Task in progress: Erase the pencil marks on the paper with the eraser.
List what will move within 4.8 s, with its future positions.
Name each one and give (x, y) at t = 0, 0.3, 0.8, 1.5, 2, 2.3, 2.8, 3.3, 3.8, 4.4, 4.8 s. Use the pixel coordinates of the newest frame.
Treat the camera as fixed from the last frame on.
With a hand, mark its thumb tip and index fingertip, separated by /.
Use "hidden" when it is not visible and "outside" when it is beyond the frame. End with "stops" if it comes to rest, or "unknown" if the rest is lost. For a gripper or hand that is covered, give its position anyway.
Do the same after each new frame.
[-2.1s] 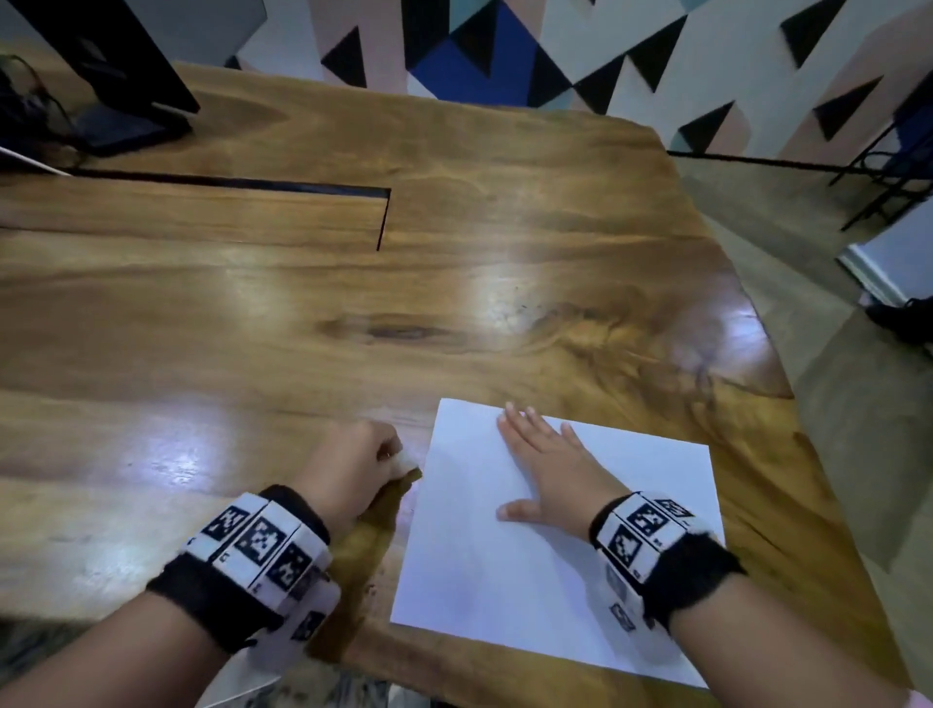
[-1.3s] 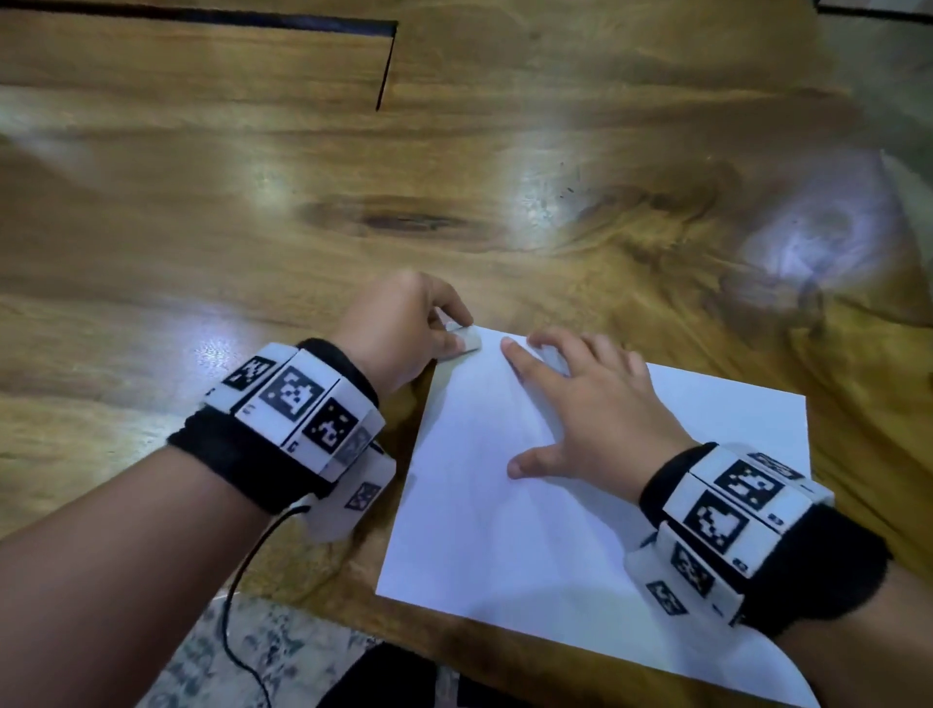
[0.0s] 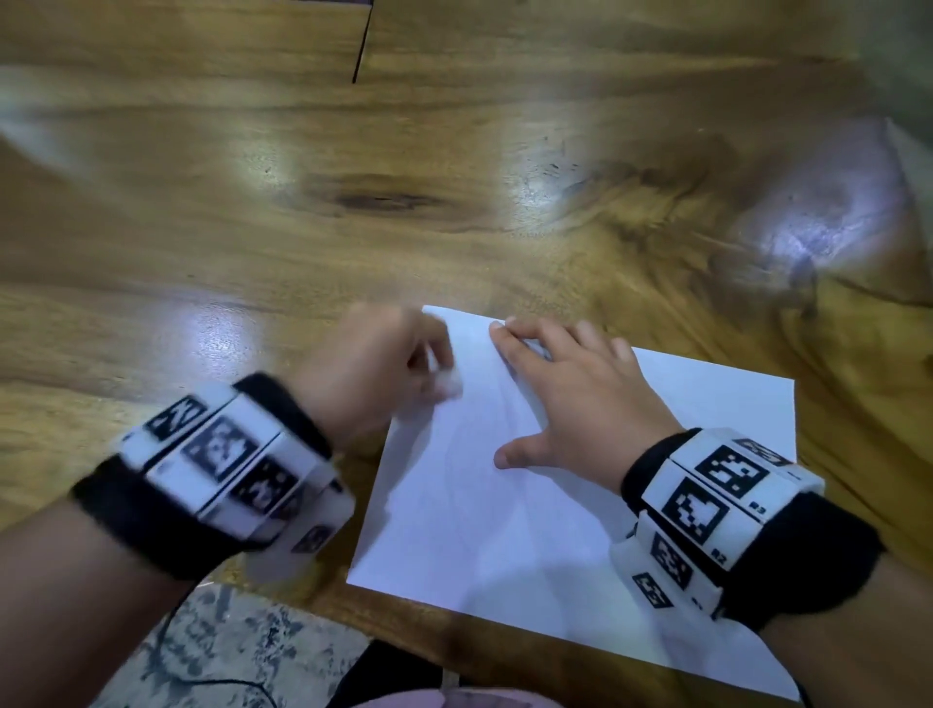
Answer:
small white eraser: (448, 384) (442, 421) (427, 451) (452, 341) (441, 389) (452, 374) (477, 328) (476, 370) (449, 405) (480, 325) (504, 329)
left hand: (457, 387)/(455, 371) (445, 422)/(420, 431) (422, 457)/(416, 459) (462, 338)/(452, 333) (448, 388)/(432, 397) (460, 370)/(455, 359) (481, 322)/(478, 315) (479, 359)/(474, 361) (462, 398)/(451, 391) (482, 321)/(477, 315) (507, 327)/(501, 320)
right hand: (483, 457)/(485, 315) (481, 457)/(487, 313) (479, 467)/(489, 314) (477, 467)/(488, 314) (478, 467)/(487, 313) (478, 465)/(487, 312) (477, 465)/(488, 313) (478, 464)/(487, 311) (503, 459)/(504, 316) stops

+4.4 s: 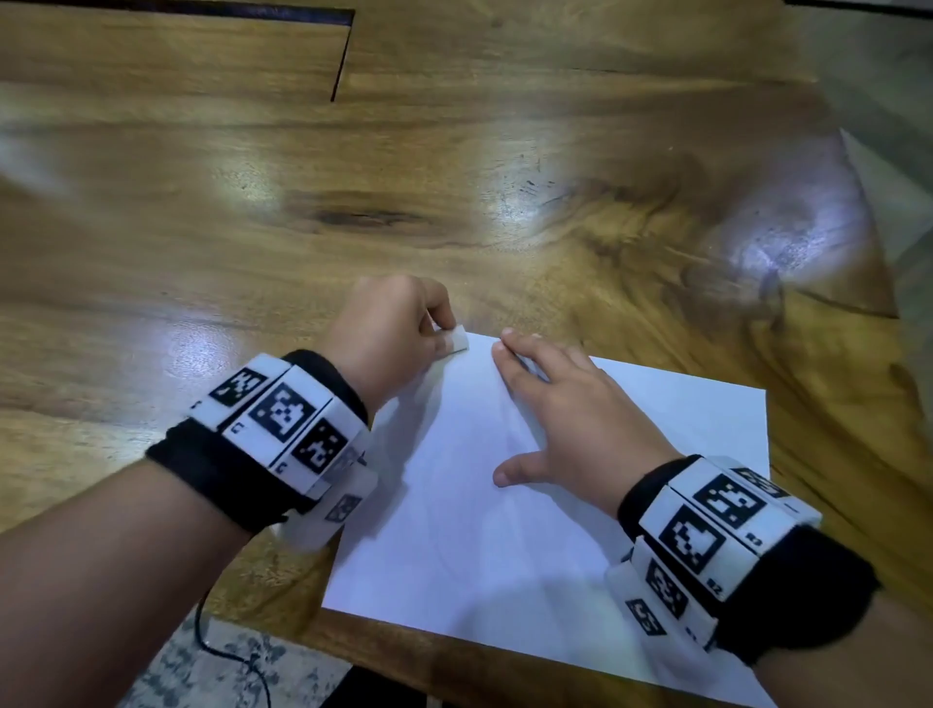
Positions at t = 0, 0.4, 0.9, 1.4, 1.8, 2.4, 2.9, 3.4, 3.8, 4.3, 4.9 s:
small white eraser: (456, 340) (481, 343) (478, 402) (459, 444) (488, 380) (494, 418) (494, 348) (473, 390) (477, 389) (491, 364) (472, 458)
left hand: (458, 336)/(453, 330) (484, 341)/(478, 335) (482, 394)/(471, 401) (463, 441)/(458, 430) (489, 378)/(481, 371) (491, 404)/(493, 400) (496, 345)/(493, 338) (488, 386)/(468, 382) (476, 382)/(470, 380) (493, 362)/(496, 344) (484, 454)/(470, 452)
right hand: (481, 474)/(484, 331) (482, 472)/(485, 328) (482, 474)/(485, 331) (523, 471)/(510, 336) (512, 475)/(505, 333) stops

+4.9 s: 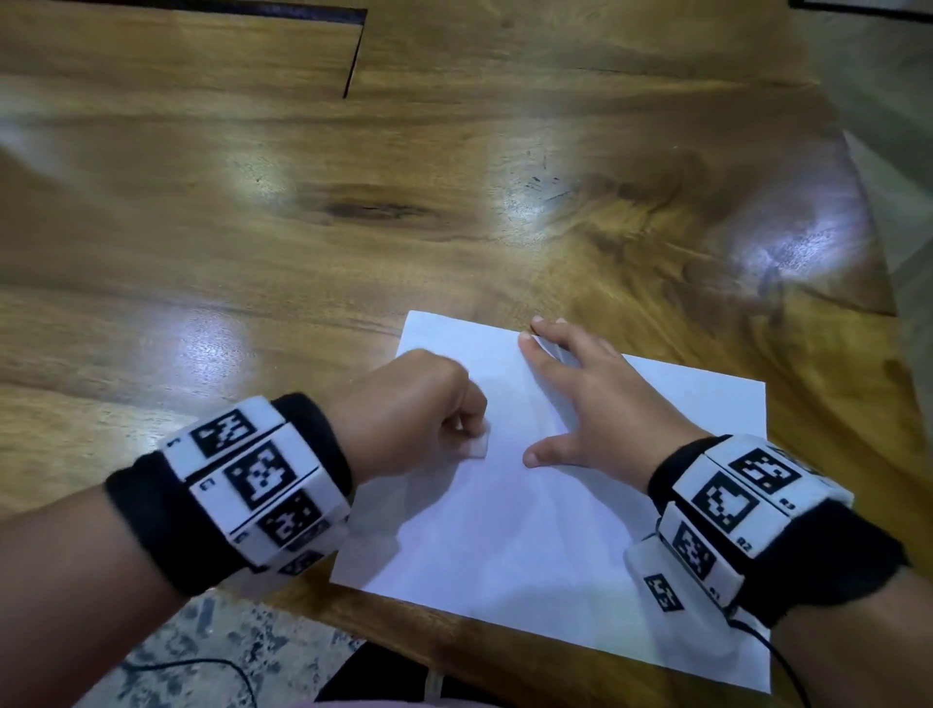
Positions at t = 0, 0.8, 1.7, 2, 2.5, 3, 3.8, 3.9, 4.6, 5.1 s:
small white eraser: (475, 442) (508, 413) (501, 409) (498, 449) (491, 399) (487, 382) (404, 512) (394, 535) (431, 433) (447, 451)
left hand: (487, 439)/(473, 436) (506, 403)/(502, 412) (498, 397)/(498, 395) (492, 435)/(496, 436) (482, 392)/(487, 391) (485, 372)/(482, 371) (418, 521)/(385, 523) (406, 537)/(384, 532) (439, 431)/(425, 439) (450, 446)/(450, 446)
right hand: (514, 459)/(512, 323) (515, 460)/(513, 325) (514, 460)/(514, 324) (516, 459)/(516, 325) (514, 459)/(514, 323) (514, 460)/(514, 325) (488, 473)/(467, 351) stops

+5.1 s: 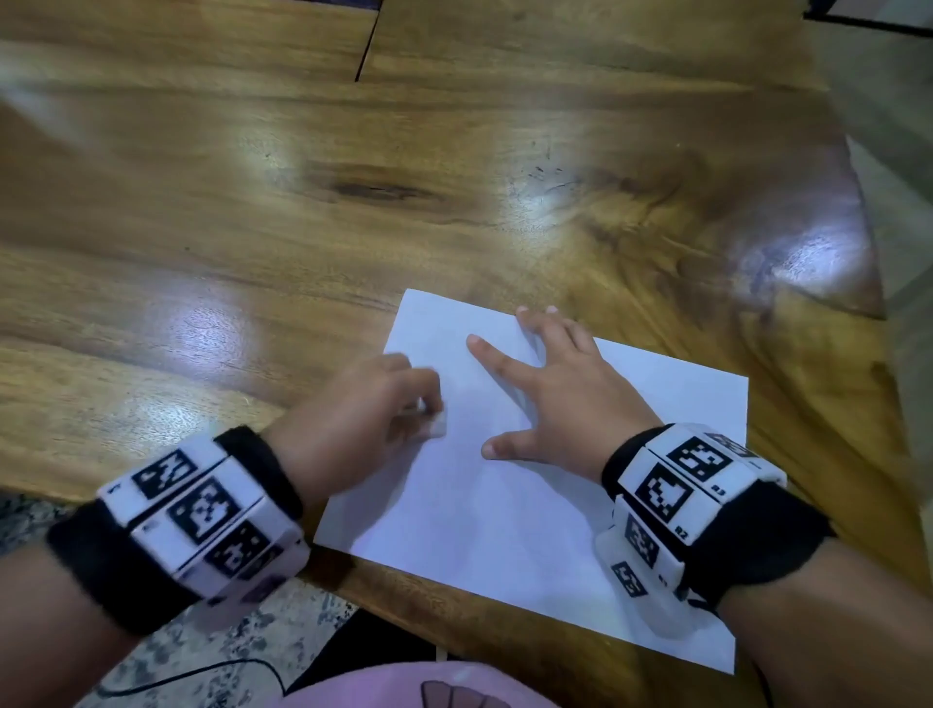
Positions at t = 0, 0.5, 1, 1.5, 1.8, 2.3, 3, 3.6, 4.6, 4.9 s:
small white eraser: (434, 425) (440, 431) (444, 432) (421, 472) (434, 381) (424, 428) (412, 423) (399, 428) (453, 432) (423, 526)
left hand: (438, 421)/(438, 419) (442, 430)/(434, 430) (455, 433)/(441, 437) (429, 485)/(411, 483) (446, 377)/(440, 364) (437, 428)/(439, 412) (378, 424)/(440, 376) (424, 411)/(411, 413) (468, 432)/(466, 415) (426, 530)/(430, 525)
right hand: (473, 444)/(463, 325) (473, 446)/(465, 328) (474, 445)/(467, 328) (475, 445)/(465, 330) (475, 447)/(465, 331) (470, 447)/(465, 329) (526, 411)/(579, 317) (509, 394)/(532, 322) (485, 451)/(479, 336) (484, 447)/(478, 332)

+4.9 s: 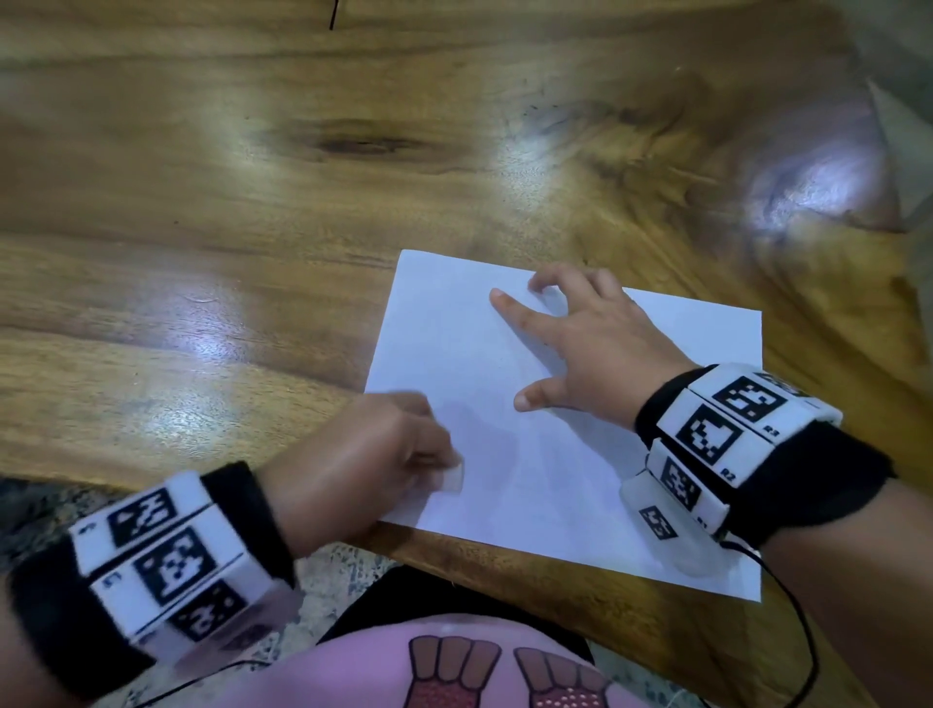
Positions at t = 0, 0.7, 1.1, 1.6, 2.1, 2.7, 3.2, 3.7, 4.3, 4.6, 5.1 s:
small white eraser: (450, 476) (429, 464) (425, 440) (471, 508) (459, 486) (475, 466) (508, 340) (501, 393) (489, 487) (479, 455) (449, 515)
left hand: (454, 480)/(457, 475) (434, 470)/(424, 479) (430, 445)/(420, 446) (461, 506)/(469, 512) (452, 488)/(451, 488) (467, 467)/(464, 473) (510, 340)/(507, 336) (505, 393)/(494, 400) (492, 481)/(486, 487) (484, 458)/(467, 464) (457, 521)/(440, 522)
right hand: (503, 396)/(487, 281) (504, 397)/(485, 283) (502, 398)/(483, 284) (505, 397)/(486, 283) (503, 399)/(487, 283) (526, 413)/(499, 291) (545, 436)/(522, 297) stops

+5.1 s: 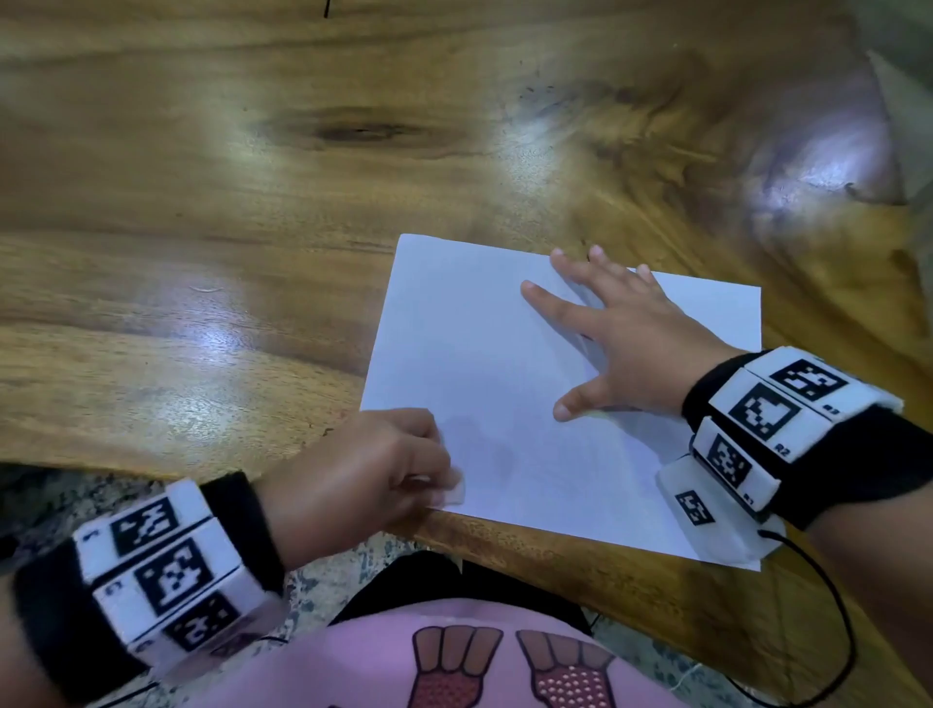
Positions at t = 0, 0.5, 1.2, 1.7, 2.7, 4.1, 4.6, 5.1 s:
small white eraser: (452, 491) (494, 489) (512, 419) (500, 474) (488, 448) (490, 426) (411, 383) (444, 303)
white sheet of paper: (561, 390) (561, 390) (561, 390) (561, 390) (561, 390) (563, 395) (500, 354) (492, 353)
left hand: (460, 496)/(443, 498) (494, 491)/(491, 497) (521, 425)/(503, 427) (497, 472)/(495, 481) (488, 450)/(474, 460) (500, 427)/(508, 423) (431, 376)/(427, 379) (448, 295)/(451, 276)
right hand: (544, 414)/(518, 279) (546, 411)/(520, 277) (544, 414)/(518, 277) (544, 412)/(521, 276) (545, 412)/(520, 277) (628, 361)/(685, 280) (571, 271)/(585, 261) (509, 340)/(510, 234)

